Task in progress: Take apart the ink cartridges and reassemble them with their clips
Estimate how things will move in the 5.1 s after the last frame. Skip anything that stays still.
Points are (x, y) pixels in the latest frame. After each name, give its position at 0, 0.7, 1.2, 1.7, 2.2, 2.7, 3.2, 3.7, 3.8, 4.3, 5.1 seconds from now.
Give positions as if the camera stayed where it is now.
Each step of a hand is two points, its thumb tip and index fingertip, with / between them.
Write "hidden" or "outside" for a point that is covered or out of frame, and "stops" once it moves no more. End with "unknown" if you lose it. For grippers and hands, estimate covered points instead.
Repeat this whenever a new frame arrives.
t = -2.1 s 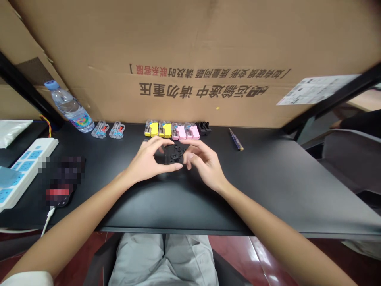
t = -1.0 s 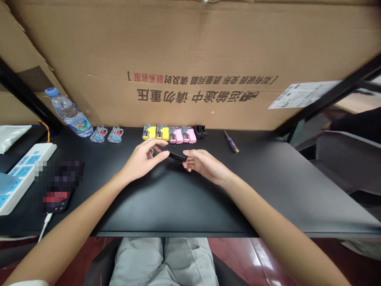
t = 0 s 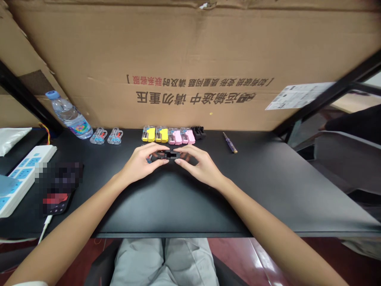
black plastic cartridge clip: (169, 155) (163, 149) (163, 152) (165, 157) (165, 158) (167, 157) (173, 156) (171, 158) (171, 159) (174, 155) (172, 158)
clear ink cartridge with red and blue parts: (149, 158) (149, 158) (149, 158) (149, 158) (149, 158) (149, 158) (149, 158) (145, 155) (145, 156) (150, 151) (162, 149)
left hand: (169, 160)/(170, 151) (163, 153)/(160, 146) (163, 156)/(163, 148) (167, 163)/(170, 156) (168, 165)/(171, 156) (167, 164)/(170, 156) (160, 158)/(167, 143) (150, 166)/(151, 142) (151, 169)/(153, 142) (156, 158)/(157, 147) (160, 157)/(164, 142)
right hand: (175, 161)/(172, 153) (176, 164)/(172, 163) (177, 159)/(171, 160) (172, 162)/(172, 161) (171, 164)/(171, 165) (170, 163)/(175, 157) (174, 161)/(174, 154) (172, 163)/(172, 156) (172, 163)/(172, 156) (175, 159)/(174, 153) (172, 160)/(171, 157)

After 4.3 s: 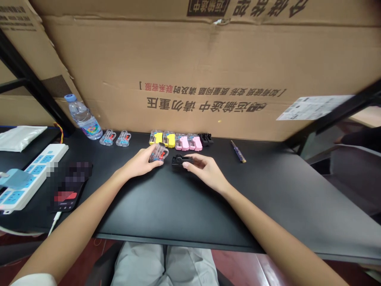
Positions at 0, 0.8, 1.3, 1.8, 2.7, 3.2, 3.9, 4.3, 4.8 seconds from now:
clear ink cartridge with red and blue parts: (158, 155) (170, 154) (170, 154) (171, 155) (172, 153) (174, 153) (173, 149) (176, 149) (176, 151)
left hand: (163, 162)/(164, 151) (167, 162)/(172, 147) (170, 164)/(173, 148) (171, 164)/(173, 152) (172, 163)/(169, 153) (170, 158)/(170, 152) (172, 154)/(169, 148) stops

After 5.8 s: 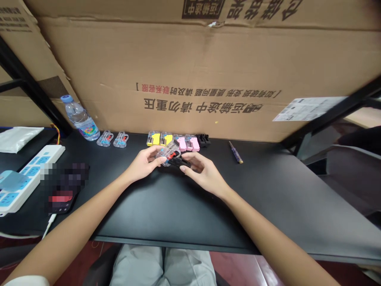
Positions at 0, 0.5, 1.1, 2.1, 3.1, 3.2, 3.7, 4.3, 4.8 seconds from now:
clear ink cartridge with red and blue parts: (170, 153) (170, 153) (169, 153) (172, 153) (171, 154) (171, 154) (171, 153) (165, 156) (166, 178)
left hand: (168, 159)/(168, 150) (169, 159)/(170, 151) (169, 161)/(169, 152) (170, 161)/(169, 153) (169, 161)/(169, 154) (169, 161)/(169, 154) (170, 162)/(168, 154) (169, 165)/(164, 156) (167, 170)/(165, 173)
right hand: (181, 167)/(181, 158) (179, 167)/(177, 158) (178, 166)/(176, 158) (179, 167)/(176, 157) (179, 166)/(176, 159) (179, 166)/(175, 159) (179, 167)/(176, 158) (180, 167)/(179, 159) (181, 163)/(171, 160)

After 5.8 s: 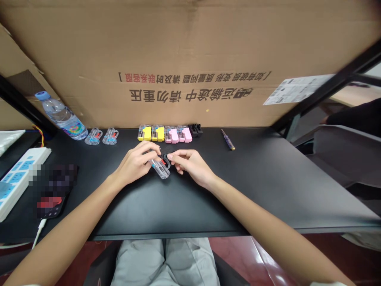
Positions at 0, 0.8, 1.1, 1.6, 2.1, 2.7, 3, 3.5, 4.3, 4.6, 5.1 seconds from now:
black plastic cartridge clip: (165, 160) (169, 149) (165, 150) (161, 151) (168, 148) (169, 153) (165, 158) (166, 162) (167, 160) (165, 159) (185, 147)
clear ink cartridge with red and blue parts: (160, 167) (160, 161) (158, 158) (158, 159) (162, 152) (166, 148) (168, 147) (172, 153) (172, 153) (173, 161) (180, 146)
left hand: (156, 156)/(159, 162) (158, 157)/(158, 157) (151, 152)/(156, 153) (144, 152)/(156, 149) (155, 147)/(150, 137) (164, 155)/(162, 138) (162, 152)/(164, 144) (164, 168)/(170, 146) (164, 167)/(169, 147) (162, 167)/(167, 141) (165, 173)/(157, 175)
right hand: (166, 156)/(172, 163) (180, 141)/(179, 149) (174, 147)/(171, 145) (165, 163)/(166, 151) (168, 154)/(171, 140) (166, 158)/(171, 139) (169, 151)/(171, 147) (168, 152)/(170, 148) (170, 154)/(171, 144) (167, 160)/(170, 148) (181, 142)/(187, 134)

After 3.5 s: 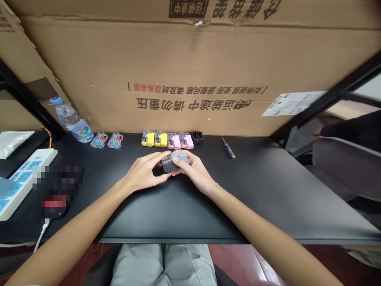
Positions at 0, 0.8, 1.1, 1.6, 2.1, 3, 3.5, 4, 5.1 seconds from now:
black plastic cartridge clip: (169, 167) (170, 166) (169, 164) (187, 154) (173, 159) (179, 150) (175, 166) (177, 170) (177, 171)
clear ink cartridge with red and blue parts: (175, 159) (175, 158) (176, 167) (183, 152) (178, 165) (183, 156) (176, 157) (172, 161) (172, 161)
left hand: (167, 172)/(173, 152) (167, 172)/(172, 152) (165, 172)/(171, 147) (168, 177)/(161, 179) (154, 151)/(159, 153) (156, 151)/(165, 149) unknown
right hand: (172, 158)/(173, 154) (173, 159)/(174, 150) (171, 165)/(173, 154) (184, 149)/(190, 141) (173, 163)/(176, 148) (180, 151)/(186, 144) (174, 160)/(180, 146) (170, 165)/(175, 150) (171, 164)/(176, 149)

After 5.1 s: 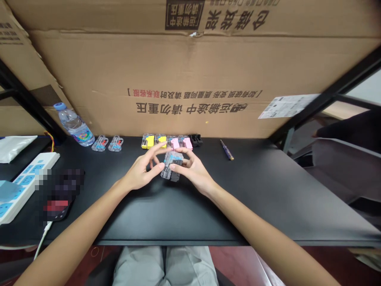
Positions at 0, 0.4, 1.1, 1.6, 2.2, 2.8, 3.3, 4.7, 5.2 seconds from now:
black plastic cartridge clip: (175, 172) (172, 160) (167, 151) (163, 155) (159, 163) (164, 155) (165, 164) (161, 160) (163, 162)
clear ink cartridge with red and blue parts: (171, 163) (171, 167) (173, 158) (169, 156) (159, 159) (174, 149) (168, 160) (160, 153) (161, 155)
left hand: (161, 159)/(164, 145) (150, 150)/(153, 151) (167, 164)/(164, 152) (169, 167)/(170, 159) (149, 151)/(163, 152) (153, 148)/(161, 150) (166, 163)/(164, 147) (161, 157)/(157, 150) (164, 159)/(158, 152)
right hand: (170, 166)/(174, 151) (170, 164)/(175, 150) (174, 157)/(172, 155) (170, 165)/(170, 147) (173, 166)/(164, 156) (178, 154)/(180, 145) (175, 157)/(171, 154) (172, 162)/(167, 160) (173, 163)/(168, 162)

